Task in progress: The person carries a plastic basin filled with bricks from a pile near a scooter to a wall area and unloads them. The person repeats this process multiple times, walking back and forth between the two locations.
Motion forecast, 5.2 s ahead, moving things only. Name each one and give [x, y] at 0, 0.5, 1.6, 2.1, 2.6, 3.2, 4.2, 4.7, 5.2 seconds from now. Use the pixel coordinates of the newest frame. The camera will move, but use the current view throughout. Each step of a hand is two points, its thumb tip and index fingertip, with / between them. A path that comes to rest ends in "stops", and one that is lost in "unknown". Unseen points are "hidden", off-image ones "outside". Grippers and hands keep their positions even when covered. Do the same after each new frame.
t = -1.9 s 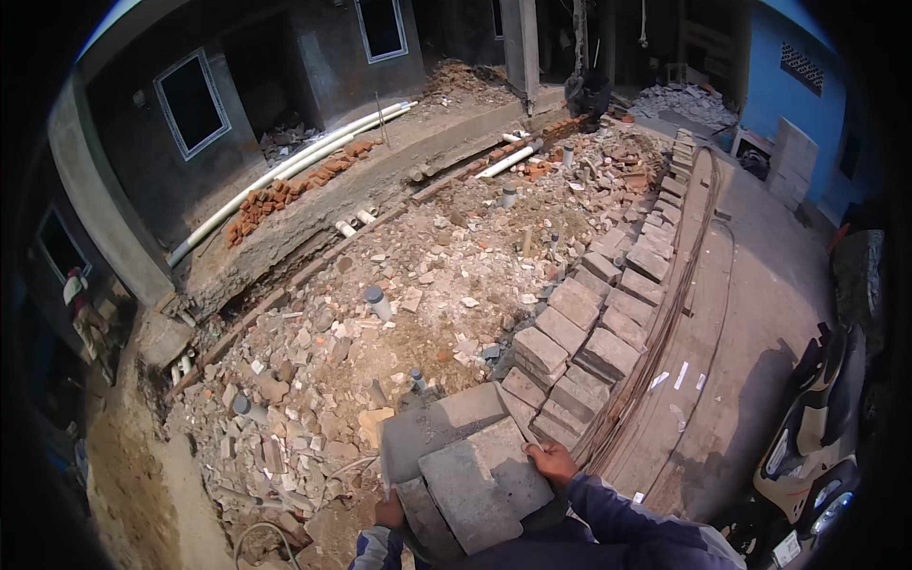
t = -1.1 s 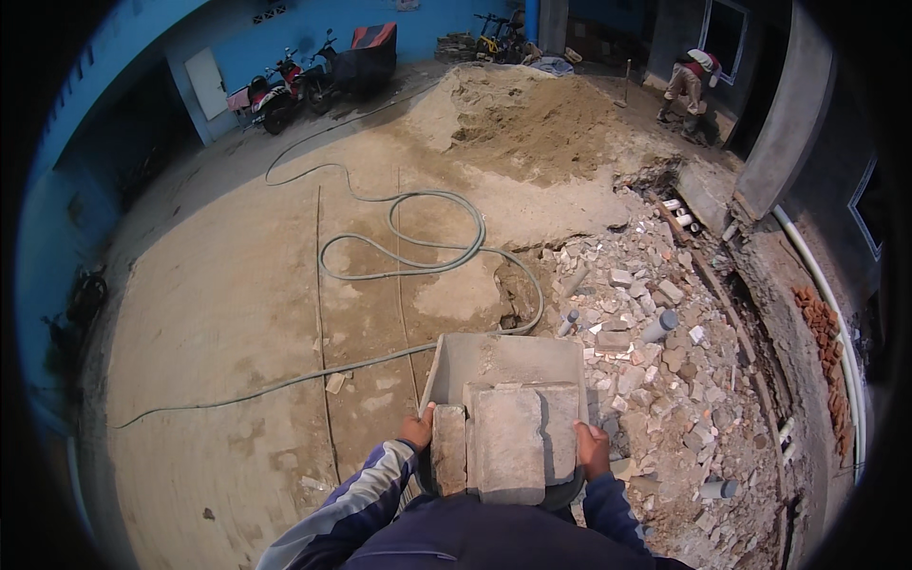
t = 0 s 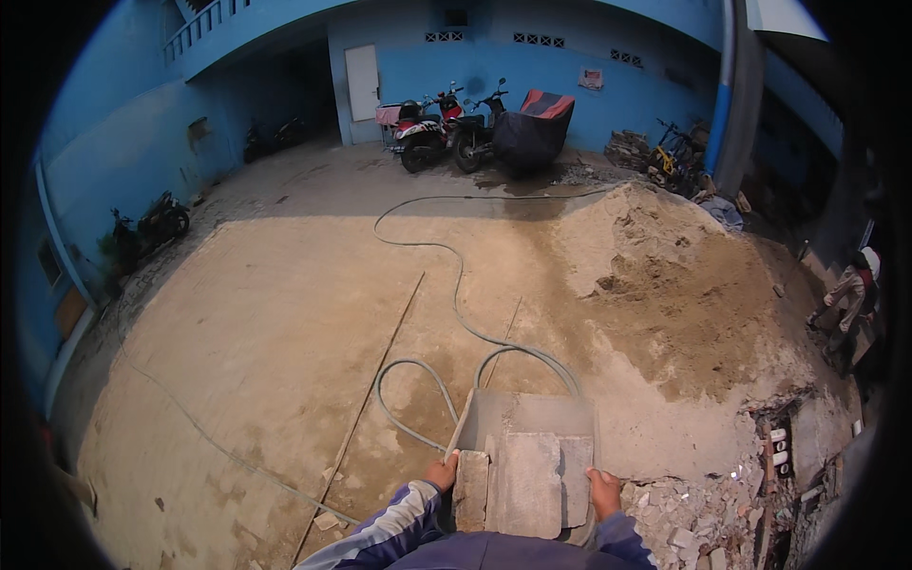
grey plastic basin: [527, 449] [541, 312] [541, 184] [537, 161] [553, 150] [570, 136] [597, 128] [606, 127] [611, 127]
large pale grey brick: [530, 484] [536, 340] [535, 195] [535, 170] [549, 156] [567, 140] [595, 130] [605, 130] [609, 128]
dark brown brick: [470, 490] [498, 336] [516, 188] [520, 165] [535, 148] [556, 134] [586, 124] [596, 124] [601, 122]
light grey rectangular brick: [576, 479] [572, 338] [557, 194] [552, 168] [564, 157] [579, 141] [604, 131] [613, 131] [616, 130]
left hand: [456, 452]/[447, 466] [486, 317]/[474, 336] [507, 187]/[502, 198] [510, 165]/[509, 174] [533, 147]/[528, 154] [552, 135]/[548, 141] [583, 125]/[579, 130] [594, 125]/[592, 129] [602, 125]/[599, 128]
right hand: [590, 472]/[584, 477] [585, 330]/[582, 339] [563, 187]/[563, 194] [557, 162]/[558, 170] [568, 155]/[570, 161] [583, 138]/[582, 141] [607, 129]/[606, 132] [614, 130]/[613, 133] [618, 128]/[617, 131]

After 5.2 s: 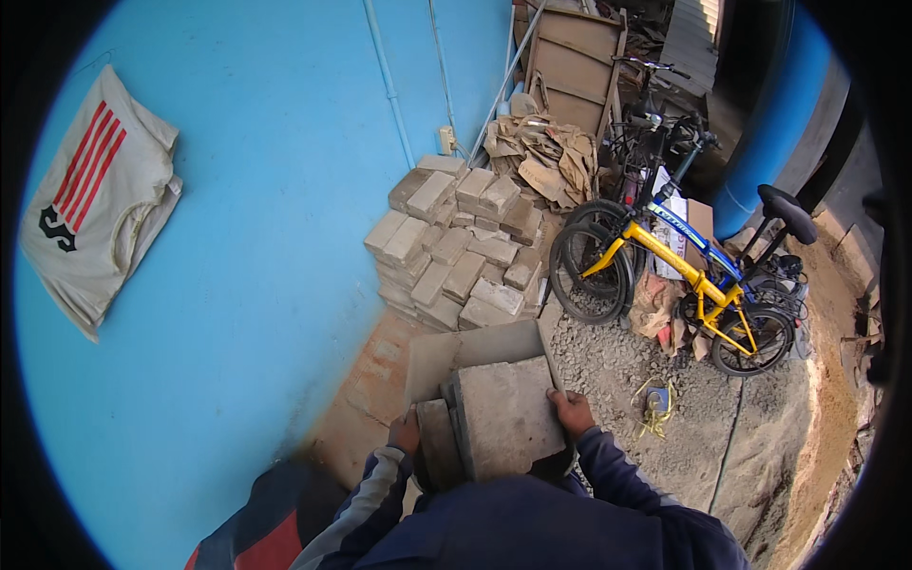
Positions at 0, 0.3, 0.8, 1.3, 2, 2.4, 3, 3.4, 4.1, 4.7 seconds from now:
grey plastic basin: [482, 392] [474, 315] [488, 283] [485, 290] [471, 253] stops
large pale grey brick: [497, 420] [479, 336] [491, 289] [496, 295] [514, 283] [512, 275] [388, 192] [398, 211] stops
dark brown brick: [437, 443] [431, 366] [449, 317] [456, 317] [461, 291] [461, 291] [461, 291] [461, 291] [466, 310] [404, 274]
light grey rectangular brick: [542, 405] [518, 332] [530, 300] [518, 300] [518, 275] [518, 275] [518, 275] [517, 283] [527, 306] [530, 307]
narrow grey brick: hidden hidden hidden [474, 295] [465, 256] stops
rough broken brick: hidden hidden hidden [492, 280] [481, 247] stops
left hand: [416, 407]/[413, 418] [407, 341]/[406, 356] [437, 296]/[435, 313] [443, 300]/[439, 314] [397, 224]/[385, 222] [399, 249]/[378, 245] [386, 241]/[382, 247] [397, 235]/[397, 241] [474, 305]/[453, 314] [404, 257]/[404, 267]
right hand: [551, 391]/[549, 401] [529, 320]/[531, 333] [537, 288]/[538, 301] [530, 303]/[531, 313] [518, 294]/[537, 301] [510, 295]/[538, 286] [404, 228]/[410, 202] [504, 288]/[529, 280] [520, 310]/[545, 313] [520, 313]/[544, 315]

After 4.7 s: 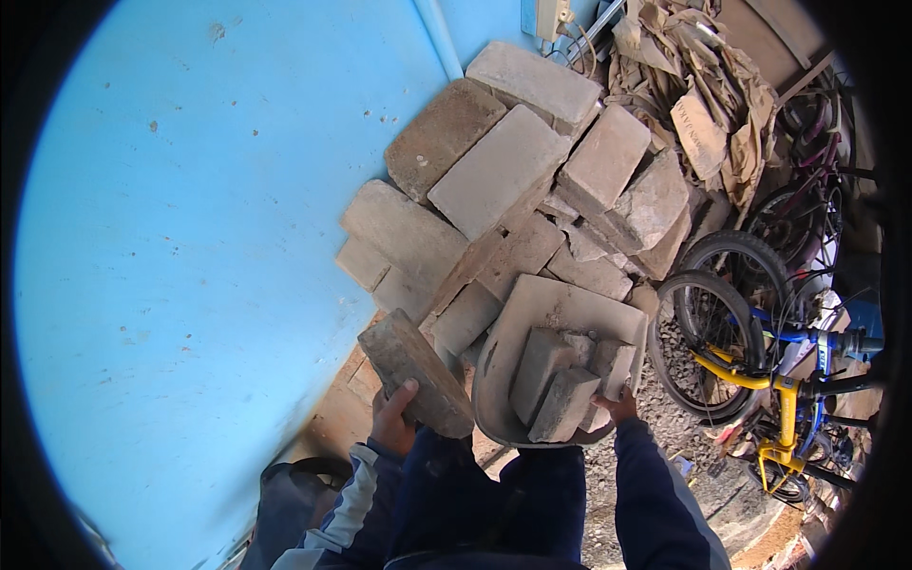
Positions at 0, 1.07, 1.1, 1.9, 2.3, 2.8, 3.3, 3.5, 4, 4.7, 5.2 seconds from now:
dark brown brick: [415, 373] [372, 287] [370, 286] [391, 251] stops
light grey rectangular brick: [608, 382] [623, 396] [624, 396] [528, 118] [488, 84] stops
yellow-stained grey brick: [563, 405] [563, 405] [563, 405] [563, 405] [568, 404] [573, 404] [600, 383] [601, 270] [542, 113] stops
narrow grey brick: [539, 370] [539, 370] [539, 370] [539, 370] [539, 370] [539, 370] [539, 370] [539, 370] [539, 370] [542, 370] [587, 350]
left hand: [412, 381]/[415, 364] [344, 284]/[322, 277] [360, 284]/[327, 267] [430, 243]/[384, 208] [431, 245]/[382, 208] [422, 241]/[380, 204] [423, 244]/[379, 207] unknown
right hand: [591, 400]/[622, 385] [608, 416]/[642, 396] [610, 417]/[644, 399] [528, 135]/[540, 139] [472, 137]/[521, 121] [564, 396]/[616, 390] [587, 403]/[608, 385] [606, 302]/[611, 279] [550, 112]/[579, 124] [521, 391]/[563, 382] [580, 378]/[607, 357]

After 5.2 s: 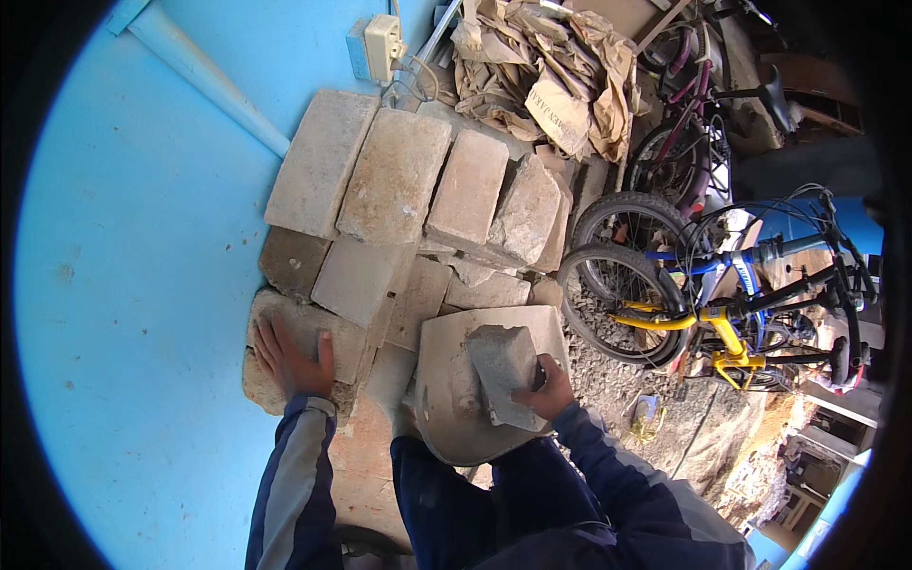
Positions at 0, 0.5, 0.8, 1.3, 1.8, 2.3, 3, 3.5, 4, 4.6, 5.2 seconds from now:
grey plastic basin: [482, 385] [482, 385] [482, 385] [482, 385] [482, 385] [482, 385] [477, 376] [496, 390] [569, 511] [620, 562] [668, 533]
narrow grey brick: [507, 375] [489, 154] [501, 167] [506, 162] [506, 162] [506, 162] [506, 162] [506, 162] hidden hidden hidden
rough broken brick: [507, 386] [507, 386] [507, 386] [501, 371] [504, 305] [493, 219] [493, 219] [493, 219] hidden hidden hidden
right hand: [511, 394]/[529, 365] [512, 194]/[506, 146] [535, 209]/[540, 181] [484, 400]/[531, 371] [516, 355]/[543, 278] [537, 210]/[568, 179] [539, 399]/[559, 402] [534, 461]/[537, 456] [521, 562]/[523, 560] outside outside

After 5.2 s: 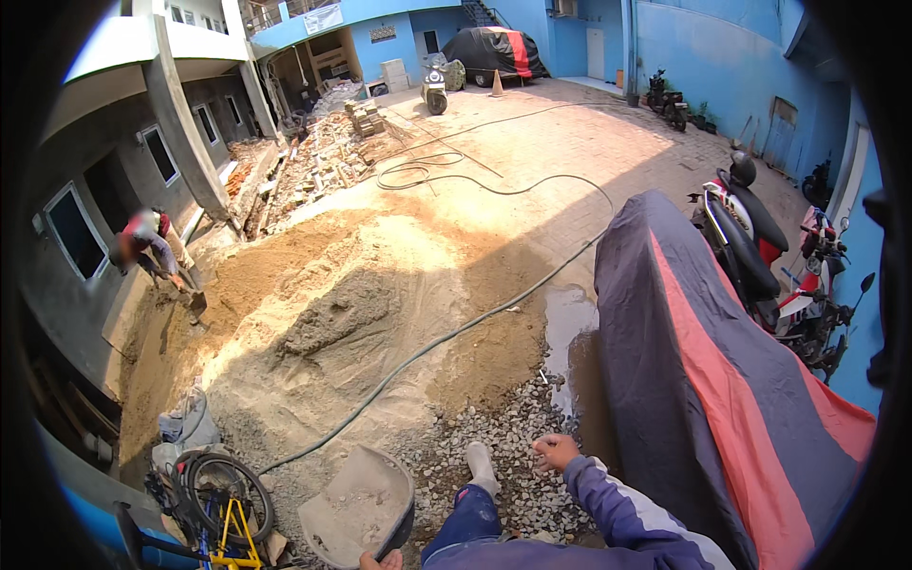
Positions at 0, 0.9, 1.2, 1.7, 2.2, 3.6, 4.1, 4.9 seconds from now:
grey plastic basin: [358, 509] [396, 297] [408, 265] [421, 201] [429, 174] [405, 137] [397, 144] [364, 127]
left hand: [368, 546]/[386, 545] [394, 326]/[410, 334] [410, 284]/[425, 293] [425, 212]/[436, 217] [432, 181]/[439, 186] [413, 137]/[414, 141] [399, 143]/[402, 145] [366, 128]/[368, 128]
right hand: [535, 446]/[534, 447] [580, 329]/[579, 329] [516, 191]/[516, 193] [546, 203]/[545, 209] [523, 162]/[523, 162] [455, 119]/[455, 120] [437, 116]/[436, 117] [421, 117]/[420, 118]

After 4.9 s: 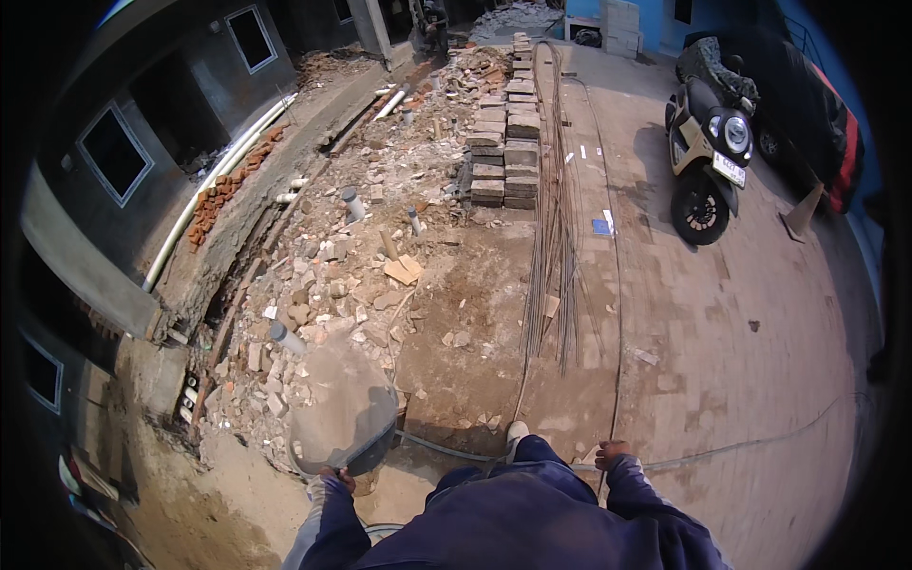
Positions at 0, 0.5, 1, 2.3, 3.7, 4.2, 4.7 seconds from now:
grey plastic basin: [342, 413] [387, 371] [372, 263] [477, 204] [494, 208] stops
grey speckled brick: [520, 187] [520, 187] [520, 187] [520, 187] [519, 177] [493, 208] [493, 208]
left hand: [328, 467]/[338, 464] [374, 429]/[383, 427] [359, 286]/[366, 288] [461, 208]/[461, 215] [486, 216]/[485, 222] [488, 215]/[488, 221] [498, 215]/[498, 222]
right hand: [604, 442]/[597, 445] [577, 331]/[578, 332] [548, 263]/[548, 262] [536, 182]/[546, 188] [522, 173]/[528, 183] [531, 210]/[540, 215] [544, 183]/[545, 185]

